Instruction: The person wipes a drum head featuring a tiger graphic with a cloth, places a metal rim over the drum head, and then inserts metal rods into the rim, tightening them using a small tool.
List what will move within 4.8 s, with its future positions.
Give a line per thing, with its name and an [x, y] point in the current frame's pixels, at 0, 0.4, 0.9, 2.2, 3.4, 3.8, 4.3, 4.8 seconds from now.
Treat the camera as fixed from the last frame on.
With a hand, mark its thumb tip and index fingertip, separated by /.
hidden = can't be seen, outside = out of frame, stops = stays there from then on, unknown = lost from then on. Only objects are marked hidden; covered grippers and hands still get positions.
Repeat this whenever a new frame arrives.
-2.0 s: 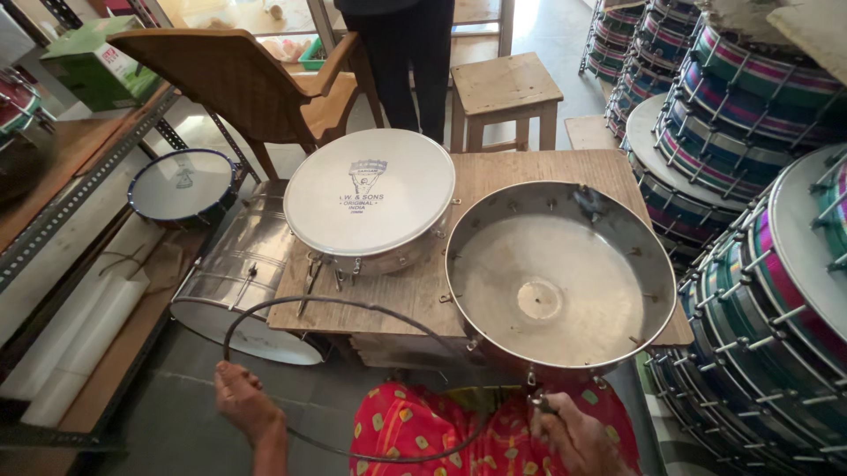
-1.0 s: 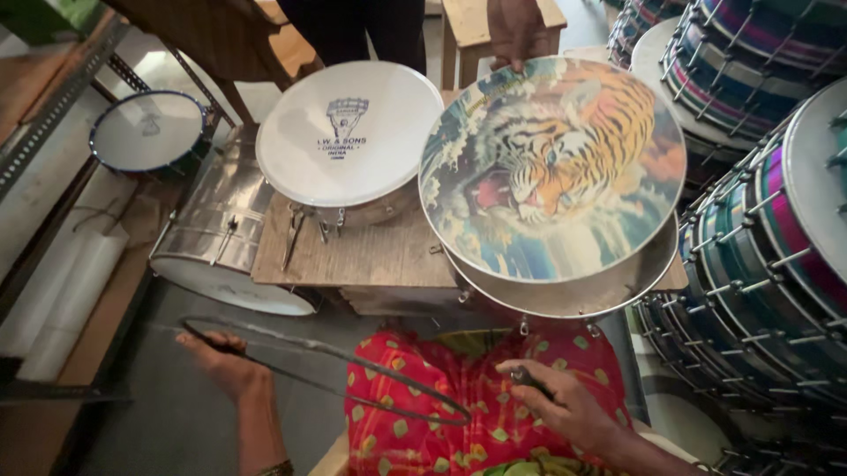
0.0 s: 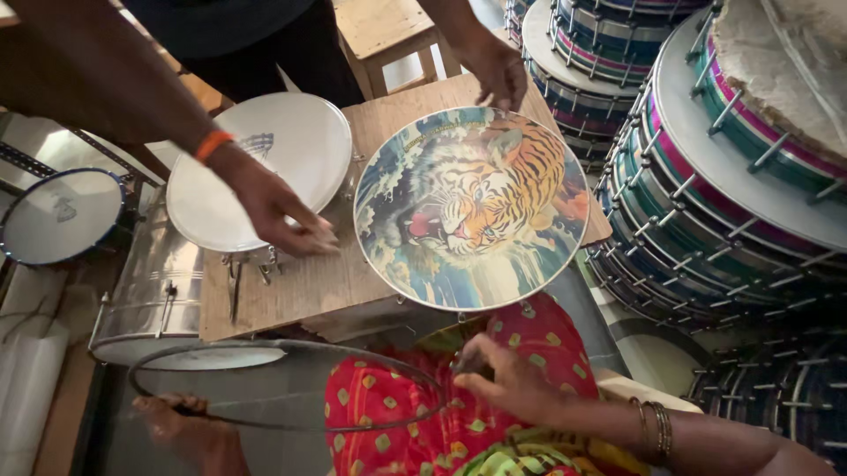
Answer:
thin metal rim hoop: [287, 386] [301, 373] [304, 376] [319, 382] [324, 353] [349, 268] [476, 224] [475, 215]
small dark metal tool: [471, 366] [473, 372] [474, 383] [471, 371] [481, 365] [552, 292] [653, 163] [604, 173]
left hand: [135, 404]/[170, 407] [143, 389]/[177, 391] [155, 385]/[187, 388] [171, 388]/[211, 383] [184, 365]/[214, 369] [178, 341]/[193, 318] [310, 254]/[312, 230] [342, 224]/[341, 209]
right hand: [459, 381]/[463, 366] [457, 385]/[453, 368] [464, 402]/[466, 384] [464, 399]/[468, 385] [471, 388]/[471, 364] [544, 305]/[539, 288] [627, 176]/[622, 174] [585, 179]/[585, 178]

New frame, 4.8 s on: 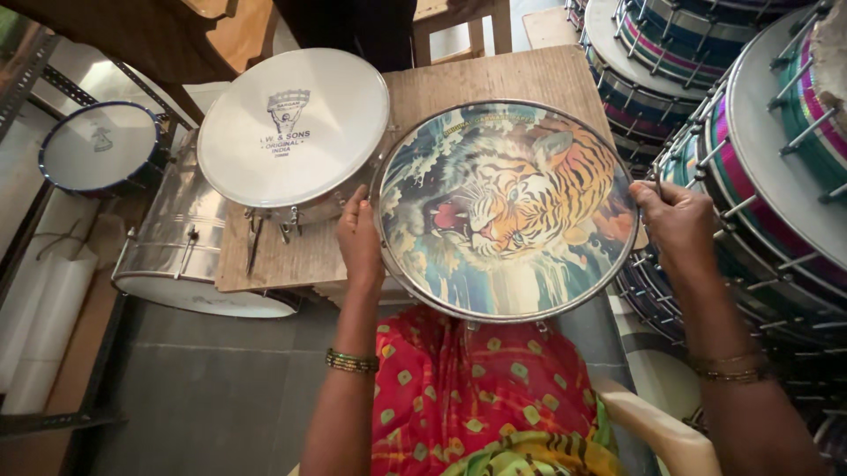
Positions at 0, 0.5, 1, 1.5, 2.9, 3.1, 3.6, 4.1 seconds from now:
thin metal rim hoop: [507, 212] [503, 206] [503, 198] [505, 200] [514, 206] [523, 199] [467, 186] [319, 154]
small dark metal tool: [658, 184] [652, 181] [646, 177] [651, 180] hidden hidden [629, 151] [447, 150]
left hand: [364, 203]/[365, 186] [365, 201]/[362, 186] [374, 199]/[360, 180] [373, 196]/[374, 186] [391, 189]/[382, 178] [391, 181]/[387, 169] [310, 193]/[303, 171] [203, 211]/[199, 193]
right hand: [636, 187]/[636, 185] [627, 185]/[629, 181] [624, 182]/[626, 184] [632, 181]/[634, 187] [637, 190]/[634, 187] [650, 189]/[651, 182] [610, 162]/[610, 165] [447, 161]/[439, 157]

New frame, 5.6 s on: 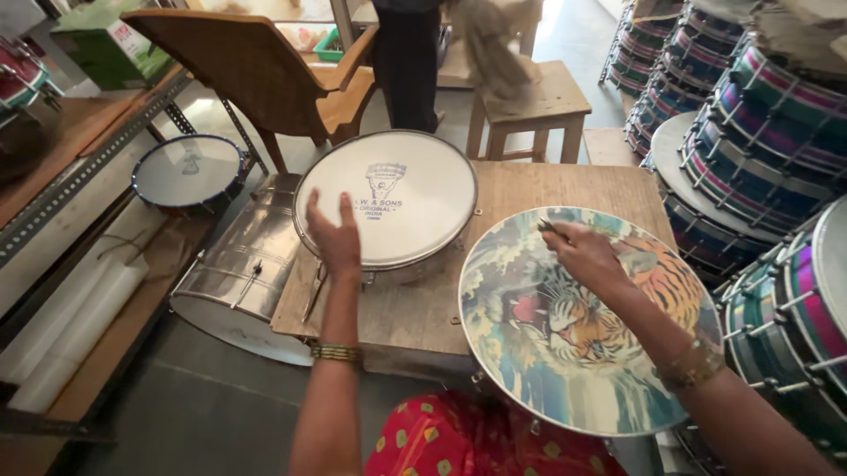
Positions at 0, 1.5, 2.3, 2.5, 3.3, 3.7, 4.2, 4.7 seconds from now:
yellow cloth: [492, 50] [572, 332] [693, 338] [589, 333] [613, 240] [523, 312] [577, 395] [619, 343]
left hand: [346, 196]/[314, 190] [561, 255]/[567, 248] [474, 307]/[462, 289] [481, 310]/[469, 289] [479, 308]/[471, 285] [468, 308]/[467, 293] [466, 313]/[458, 293] [476, 309]/[468, 288]
right hand: [546, 235]/[547, 233] outside [699, 282]/[709, 263] [552, 371]/[547, 318] [560, 228]/[570, 206] [487, 329]/[479, 294] [555, 425]/[536, 382] [577, 365]/[569, 319]

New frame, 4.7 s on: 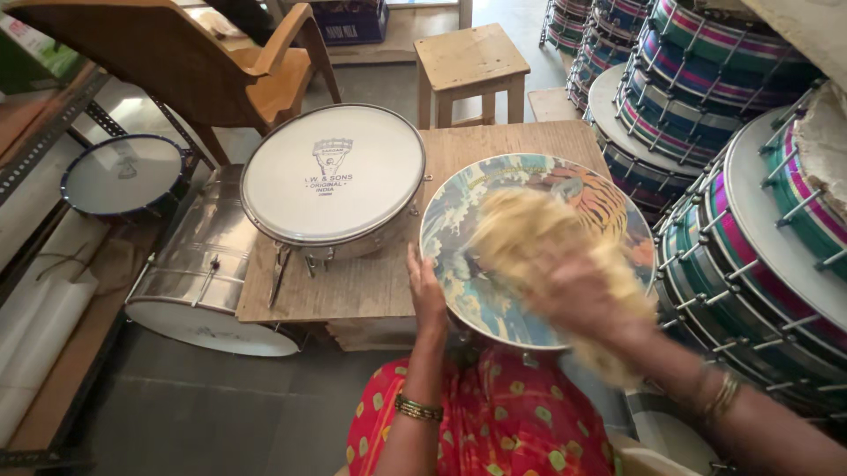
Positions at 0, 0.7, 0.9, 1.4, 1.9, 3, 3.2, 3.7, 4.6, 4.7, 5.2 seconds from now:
tiger graphic drum head: [537, 251] [531, 249] [532, 252] [539, 257] [371, 176] [404, 285] [327, 291] [370, 276] [375, 301] [351, 313] [154, 358]
yellow cloth: [553, 264] [544, 176] [602, 209] [644, 262] [615, 168] [309, 257] [395, 198] [247, 393] [311, 222] [346, 197] [273, 443]
left hand: [424, 259]/[415, 242] [432, 258]/[417, 242] [427, 253]/[416, 239] [420, 240]/[418, 221] [212, 213]/[268, 173] [299, 399]/[314, 358] [228, 432]/[244, 378] [275, 402]/[289, 351] [270, 433]/[293, 384] [229, 456]/[262, 396] outside/[172, 426]
right hand: [517, 290]/[505, 249] [502, 161]/[512, 136] [561, 161]/[581, 138] [631, 218]/[673, 183] [617, 260]/[690, 210] [283, 284]/[253, 231] [374, 228]/[368, 162] [268, 419]/[223, 390] [305, 272]/[281, 215] [337, 245]/[323, 186] outside/[285, 452]

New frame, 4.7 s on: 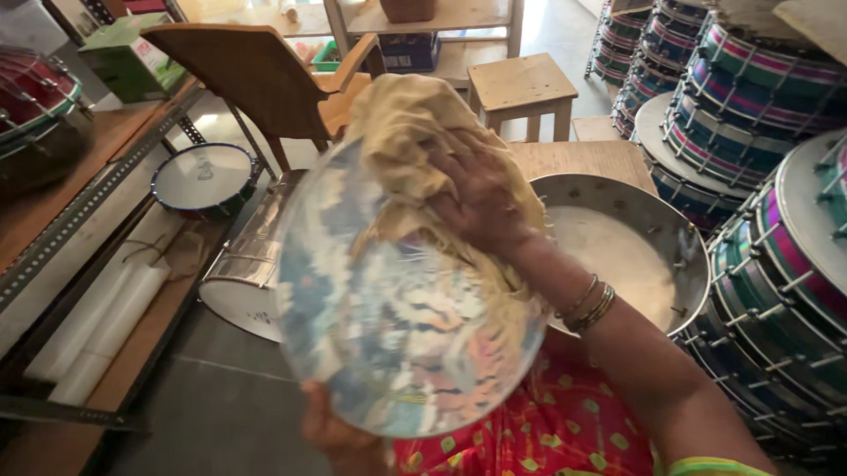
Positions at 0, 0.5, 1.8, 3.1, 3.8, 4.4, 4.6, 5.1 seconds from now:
tiger graphic drum head: [414, 282] [267, 284] [36, 331] [532, 237] [601, 257] [596, 251] [596, 246] [589, 253]
yellow cloth: [437, 165] [355, 365] [417, 264] hidden [427, 256] stops
left hand: [309, 383]/[336, 341] [197, 419]/[275, 341] [246, 379]/[268, 340] [410, 244]/[405, 228] [500, 233]/[487, 223] [491, 230]/[481, 211] [494, 231]/[484, 207] [489, 238]/[479, 218]
right hand: [425, 203]/[423, 151] [385, 418]/[364, 375] [407, 300]/[406, 265] [656, 182]/[640, 176] [704, 227]/[687, 231] [690, 229]/[691, 215] [696, 233]/[695, 214] [691, 242]/[691, 224]

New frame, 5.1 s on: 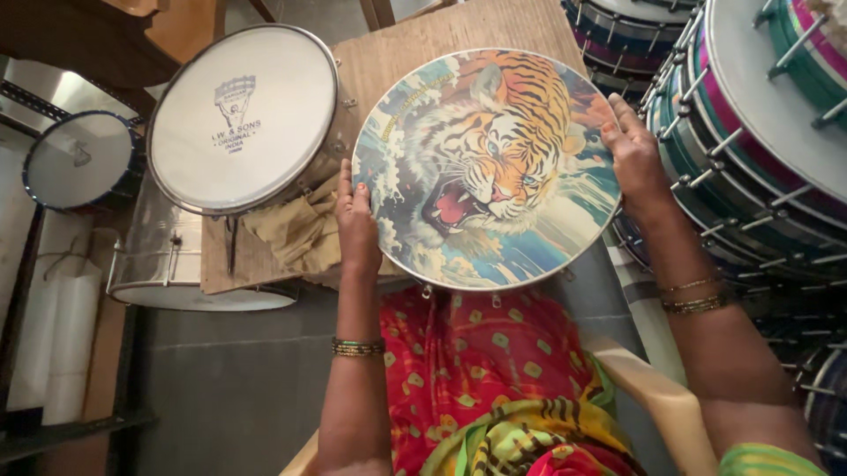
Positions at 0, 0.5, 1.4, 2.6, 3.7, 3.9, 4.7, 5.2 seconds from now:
thin metal rim hoop: [242, 119] [242, 119] [242, 119] [242, 119] [248, 113] [250, 111] [428, 113] [491, 161]
tiger graphic drum head: [488, 169] [490, 164] [474, 160] stops
left hand: [361, 185]/[349, 157] [359, 181]/[347, 153] [362, 168]/[355, 159] [263, 193]/[299, 202] [172, 171]/[171, 172] [171, 170]/[169, 170] [292, 162]/[291, 149] [366, 200]/[358, 182]
right hand: [606, 128]/[608, 99] [615, 126]/[615, 96] [500, 288]/[477, 246] [482, 238]/[467, 197] [336, 62]/[345, 52] [345, 63]/[349, 52] [586, 69]/[590, 58] [637, 140]/[638, 127]

